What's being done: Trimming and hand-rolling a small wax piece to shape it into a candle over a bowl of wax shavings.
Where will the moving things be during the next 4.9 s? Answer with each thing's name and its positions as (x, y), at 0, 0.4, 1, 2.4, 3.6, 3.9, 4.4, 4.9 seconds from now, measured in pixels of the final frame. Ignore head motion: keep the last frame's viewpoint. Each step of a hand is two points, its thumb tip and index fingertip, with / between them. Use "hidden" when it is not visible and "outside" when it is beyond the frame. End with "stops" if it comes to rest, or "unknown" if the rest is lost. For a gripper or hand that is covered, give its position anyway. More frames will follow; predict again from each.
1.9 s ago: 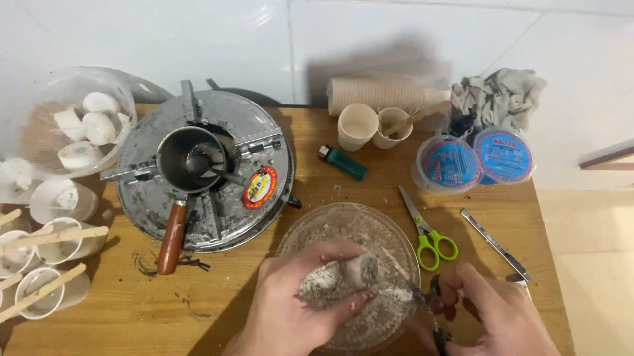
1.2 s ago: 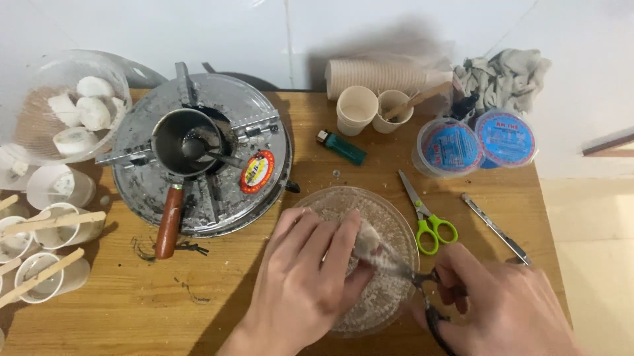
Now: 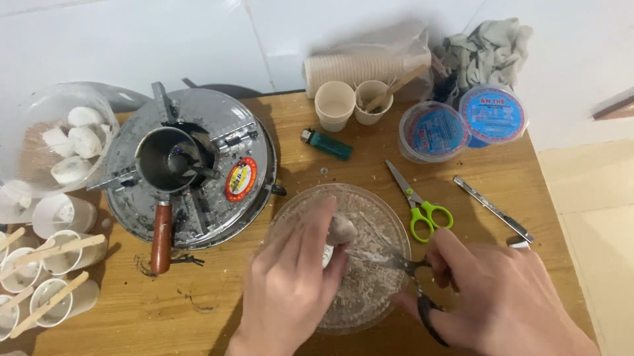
small white wax candle with wick: (341, 230) (363, 228) (367, 248) (351, 264) (346, 242) (342, 243) (345, 254) (344, 254)
black-handled scissors: (402, 263) (397, 269) (420, 295) (408, 295) (398, 267) (394, 272) (391, 277) (388, 284)
left hand: (340, 241)/(330, 205) (332, 232)/(353, 197) (370, 287)/(360, 228) (382, 291)/(409, 234) (353, 261)/(337, 233) (346, 272)/(336, 241) (351, 283)/(342, 251) (342, 280)/(328, 256)
right hand: (399, 299)/(447, 280) (397, 299)/(436, 269) (406, 331)/(443, 296) (399, 321)/(444, 290) (390, 307)/(433, 276) (390, 306)/(427, 281) (385, 307)/(426, 282) (379, 307)/(433, 312)

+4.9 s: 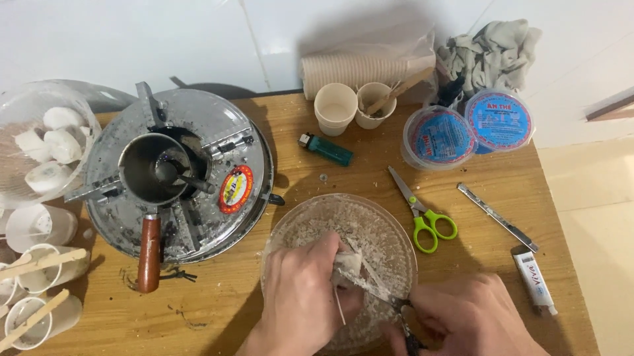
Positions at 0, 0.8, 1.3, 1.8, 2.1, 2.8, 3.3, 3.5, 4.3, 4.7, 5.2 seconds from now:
small white wax candle with wick: (347, 268) (345, 274) (333, 265) (339, 273) (338, 268) (337, 269) (329, 259) (328, 256) (337, 266) (331, 265) (329, 263)
black-handled scissors: (394, 302) (382, 303) (383, 303) (378, 297) (380, 301) (377, 299) (375, 307) (376, 308) (369, 296) (388, 289) (375, 302)
left hand: (344, 295)/(329, 271) (333, 301)/(331, 274) (337, 279)/(321, 261) (337, 302)/(336, 274) (331, 288)/(328, 269) (336, 294)/(329, 266) (315, 264)/(312, 260) (308, 273)/(305, 273) (341, 274)/(329, 263) (337, 279)/(320, 271) (325, 288)/(317, 264)
right hand: (385, 326)/(443, 333) (370, 331)/(424, 328) (375, 325)/(434, 336) (351, 344)/(418, 322) (360, 338)/(423, 335) (354, 346)/(422, 330) (357, 322)/(420, 340) (358, 322)/(420, 339) (359, 309)/(411, 326) (361, 327)/(428, 334) (359, 334)/(415, 336)

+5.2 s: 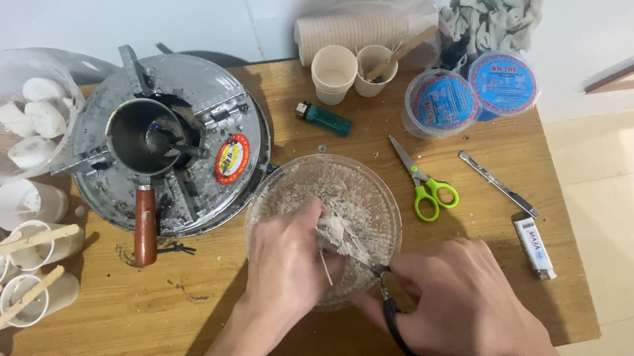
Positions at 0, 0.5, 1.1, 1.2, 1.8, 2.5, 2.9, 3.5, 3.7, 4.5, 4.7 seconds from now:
small white wax candle with wick: (330, 232) (321, 227) (320, 233) (326, 235) (317, 225) (325, 234) (322, 228) (319, 220) (319, 219) (344, 242) (343, 239)
black-handled scissors: (377, 269) (376, 273) (372, 264) (376, 269) (372, 275) (379, 266) (372, 276) (372, 286) (379, 288) (379, 266) (380, 280)
left hand: (326, 257)/(317, 233) (325, 243)/(310, 220) (322, 263)/(312, 233) (320, 258)/(315, 228) (299, 233)/(297, 228) (315, 261)/(312, 239) (301, 245)/(307, 234) (303, 228)/(298, 233) (305, 224)/(300, 229) (380, 238)/(355, 256) (391, 248)/(360, 251)
right hand: (362, 301)/(417, 300) (361, 291)/(417, 303) (347, 311)/(421, 293) (351, 309)/(411, 296) (348, 299)/(416, 305) (359, 308)/(429, 293) (353, 310)/(412, 304) (348, 303)/(417, 313) (351, 304)/(422, 307) (415, 272)/(380, 290) (435, 265)/(374, 274)

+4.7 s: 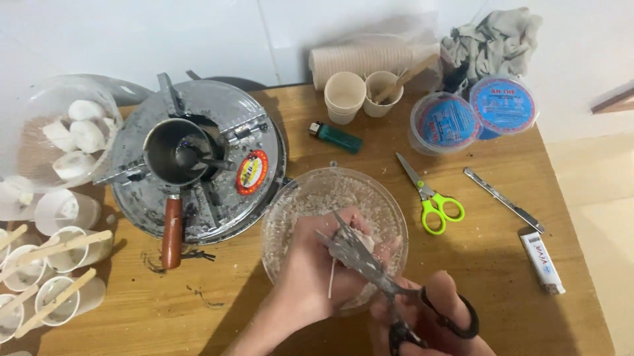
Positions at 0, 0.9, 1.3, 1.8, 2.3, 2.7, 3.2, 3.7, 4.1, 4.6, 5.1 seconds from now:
small white wax candle with wick: (352, 244) (328, 229) (321, 229) (311, 224) (298, 231) (312, 244) (315, 239) (311, 224) (326, 222) (348, 209) (345, 204)
black-handled scissors: (386, 286) (385, 286) (393, 280) (384, 288) (391, 271) (389, 273) (389, 282) (407, 260) (418, 260) (403, 235) (405, 234)
left hand: (396, 253)/(367, 255) (335, 245)/(315, 232) (351, 237)/(328, 228) (365, 230)/(312, 220) (350, 227)/(304, 226) (357, 238)/(323, 243) (360, 235)/(319, 240) (351, 234)/(334, 218) (363, 230)/(346, 228) (372, 233)/(369, 212) (363, 226)/(346, 191)
right hand: (439, 272)/(381, 279) (362, 321)/(425, 313) (366, 312)/(432, 303) (377, 320)/(436, 305) (367, 304)/(421, 303) (368, 305)/(424, 298) (375, 311)/(430, 297) (384, 287)/(440, 284) (388, 285)/(452, 277) (392, 264)/(436, 256) (387, 263)/(440, 259)

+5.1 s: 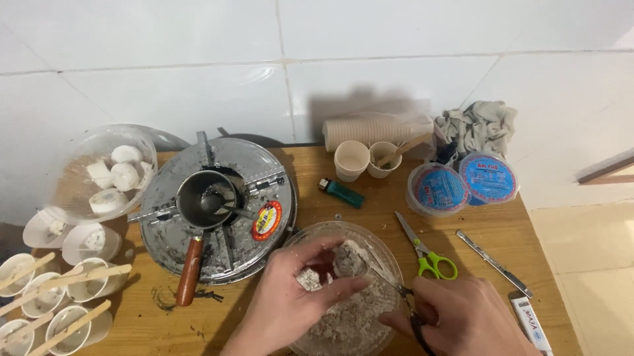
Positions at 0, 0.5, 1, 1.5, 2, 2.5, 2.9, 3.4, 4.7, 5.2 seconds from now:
small white wax candle with wick: (350, 259) (343, 259) (358, 278) (352, 274) (346, 272) (332, 296) (348, 295) (352, 285) (331, 265) (336, 279)
black-handled scissors: (402, 291) (410, 297) (395, 305) (391, 313) (391, 313) (372, 337) (382, 334) (407, 318) (383, 299) (378, 309)
left hand: (365, 280)/(351, 246) (360, 279)/(344, 244) (370, 300)/(356, 258) (357, 293)/(347, 257) (341, 289)/(340, 250) (337, 313)/(328, 272) (345, 309)/(342, 275) (356, 307)/(345, 250) (322, 230)/(353, 238) (327, 244)/(353, 237)
right hand: (385, 318)/(434, 318) (389, 327)/(443, 324) (374, 337)/(430, 332) (373, 331)/(423, 341) (362, 346)/(419, 351) outside (362, 351)/outside (383, 355)/(447, 351) (360, 332)/(418, 325) (358, 335)/(413, 329)

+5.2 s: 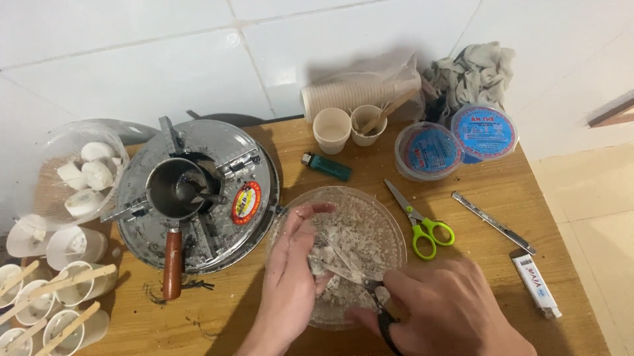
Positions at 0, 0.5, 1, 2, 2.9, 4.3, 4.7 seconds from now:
black-handled scissors: (369, 286) (368, 289) (369, 290) (369, 289) (368, 298) (360, 310) (369, 313)
left hand: (309, 225)/(336, 215) (300, 222)/(326, 209) (296, 222)/(318, 206) (293, 226)/(320, 207) (296, 250)/(301, 208) (330, 257)/(334, 220) (297, 249)/(306, 200)
right hand: (351, 313)/(407, 302) (344, 324)/(406, 307) (350, 324)/(410, 320) (351, 315)/(410, 310) (344, 333)/(404, 334) (330, 325)/(400, 344) (331, 343)/(409, 346)

